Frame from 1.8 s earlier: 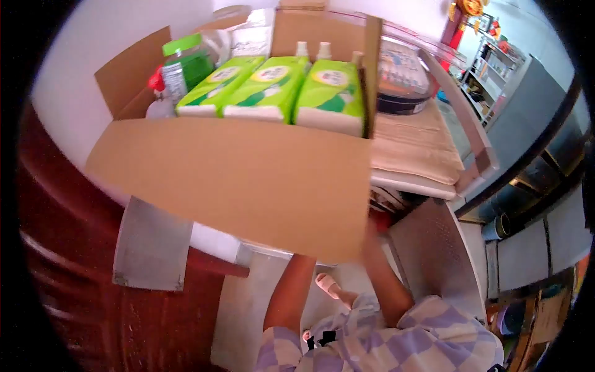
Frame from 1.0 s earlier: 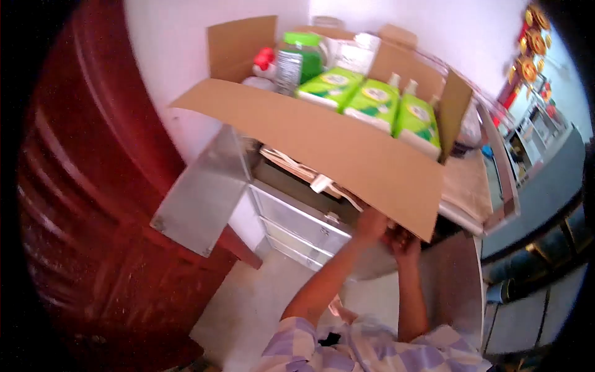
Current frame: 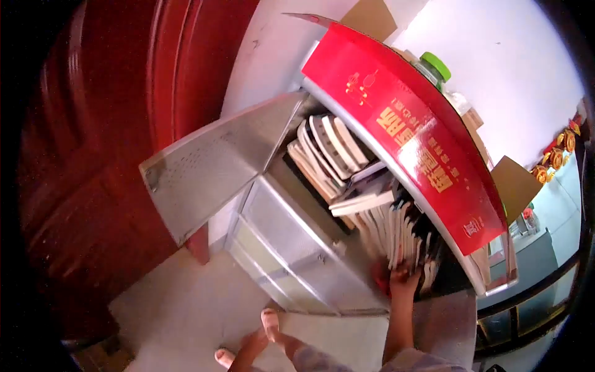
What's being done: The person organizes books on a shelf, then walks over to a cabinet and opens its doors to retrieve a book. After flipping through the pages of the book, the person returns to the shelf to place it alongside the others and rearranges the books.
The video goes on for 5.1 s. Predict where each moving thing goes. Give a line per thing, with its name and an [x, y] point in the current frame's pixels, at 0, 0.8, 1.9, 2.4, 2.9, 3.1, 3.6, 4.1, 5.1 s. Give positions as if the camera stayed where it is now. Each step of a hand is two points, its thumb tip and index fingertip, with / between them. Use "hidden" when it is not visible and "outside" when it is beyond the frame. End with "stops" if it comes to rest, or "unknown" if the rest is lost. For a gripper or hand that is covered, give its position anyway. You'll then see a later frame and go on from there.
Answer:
yellow illustrated book: [353, 143] [353, 143] [337, 137] [343, 151] [299, 290] [290, 316] [221, 349] [231, 301] [374, 313]
perforated metal cabinet door: [216, 169] [216, 169] [216, 169] [216, 169] [216, 169] [216, 169] [216, 169] [221, 162] [338, 203]
perforated metal cabinet door: [444, 327] [444, 327] [444, 327] [444, 327] [444, 327] [444, 327] [444, 327] [436, 345] [379, 271]
left hand: [277, 327]/[274, 326] [265, 304]/[265, 305] [341, 123]/[344, 106] [343, 148]/[329, 138] [256, 322]/[235, 306] [252, 335]/[246, 322] [217, 359]/[218, 357] [197, 305]/[190, 269] [340, 314]/[349, 303]
right hand: [422, 264]/[410, 257] [406, 273]/[420, 264] [365, 279]/[354, 281] [358, 288]/[353, 289] [327, 301]/[325, 288] [305, 318]/[304, 306] [321, 356]/[315, 357] outside/[475, 360] [393, 293]/[411, 272]

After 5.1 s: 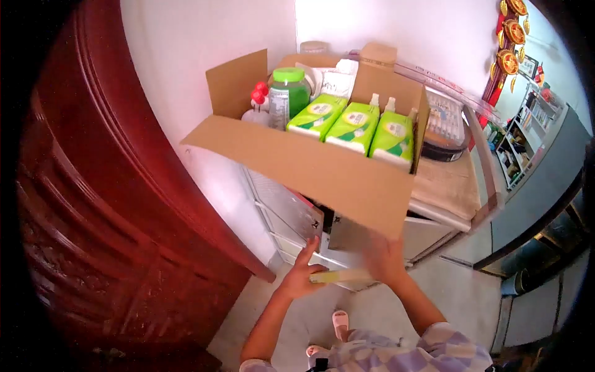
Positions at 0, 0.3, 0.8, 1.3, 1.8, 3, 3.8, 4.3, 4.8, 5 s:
yellow illustrated book: [339, 276] [346, 262] [356, 260] [366, 258] [500, 262] [506, 167] [505, 136] [506, 126] [490, 114] [504, 113]
perforated metal cabinet door: [290, 206] [300, 227] [299, 237] [323, 214] hidden hidden hidden hidden hidden hidden
perforated metal cabinet door: [364, 237] [406, 237] [411, 239] [388, 234] hidden hidden hidden hidden hidden hidden
left hand: [324, 282]/[327, 272] [335, 269]/[339, 257] [343, 257]/[346, 239] [349, 268]/[349, 257] [494, 258]/[488, 252] [490, 173]/[490, 177] [503, 132]/[502, 134] [503, 125]/[503, 125] [489, 114]/[488, 113] [503, 112]/[502, 111]
right hand: [365, 255]/[367, 235] [376, 259]/[373, 233] [379, 260]/[379, 235] [404, 310]/[412, 288] [510, 265]/[503, 263] [526, 171]/[523, 173] [512, 141]/[509, 143] [520, 117]/[521, 116] [524, 99]/[524, 99] [525, 98]/[525, 99]

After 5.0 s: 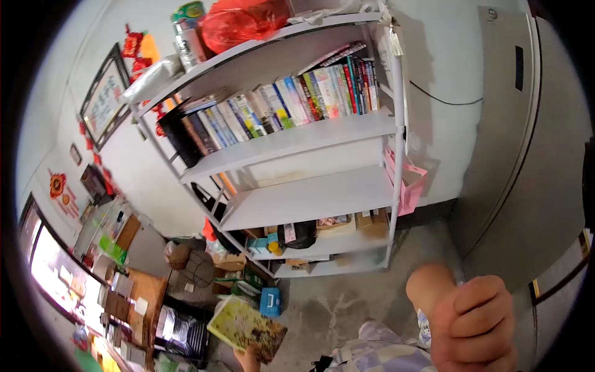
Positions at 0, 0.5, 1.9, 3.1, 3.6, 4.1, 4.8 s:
yellow illustrated book: [246, 330] [238, 168] [193, 100] [199, 102] [221, 117] [296, 132] [317, 130]
left hand: [251, 343]/[237, 336] [232, 178]/[228, 171] [192, 115]/[184, 107] [188, 111]/[185, 101] [203, 122]/[196, 117] [272, 135]/[270, 134] [334, 67]/[331, 51]
right hand: outside [361, 127]/[342, 150] [209, 97]/[209, 93] [208, 96]/[209, 95] [223, 118]/[221, 115] [303, 139]/[299, 132] [329, 144]/[324, 133]

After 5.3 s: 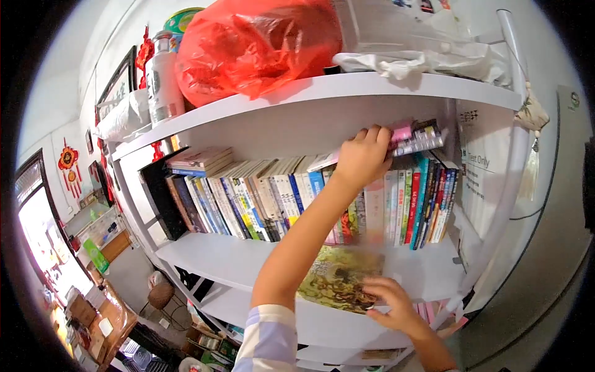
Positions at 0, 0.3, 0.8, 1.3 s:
yellow illustrated book: [339, 279] [311, 281] stops
small stack of books with pink and blue covers: [386, 144] [377, 258] [212, 224] [229, 228]
left hand: [386, 154]/[386, 134] [320, 256]/[312, 229] [200, 241]/[186, 219] [208, 245]/[195, 227]
right hand: [366, 311]/[369, 283] [353, 263]/[375, 222] [216, 240]/[225, 208] [227, 254]/[235, 229]

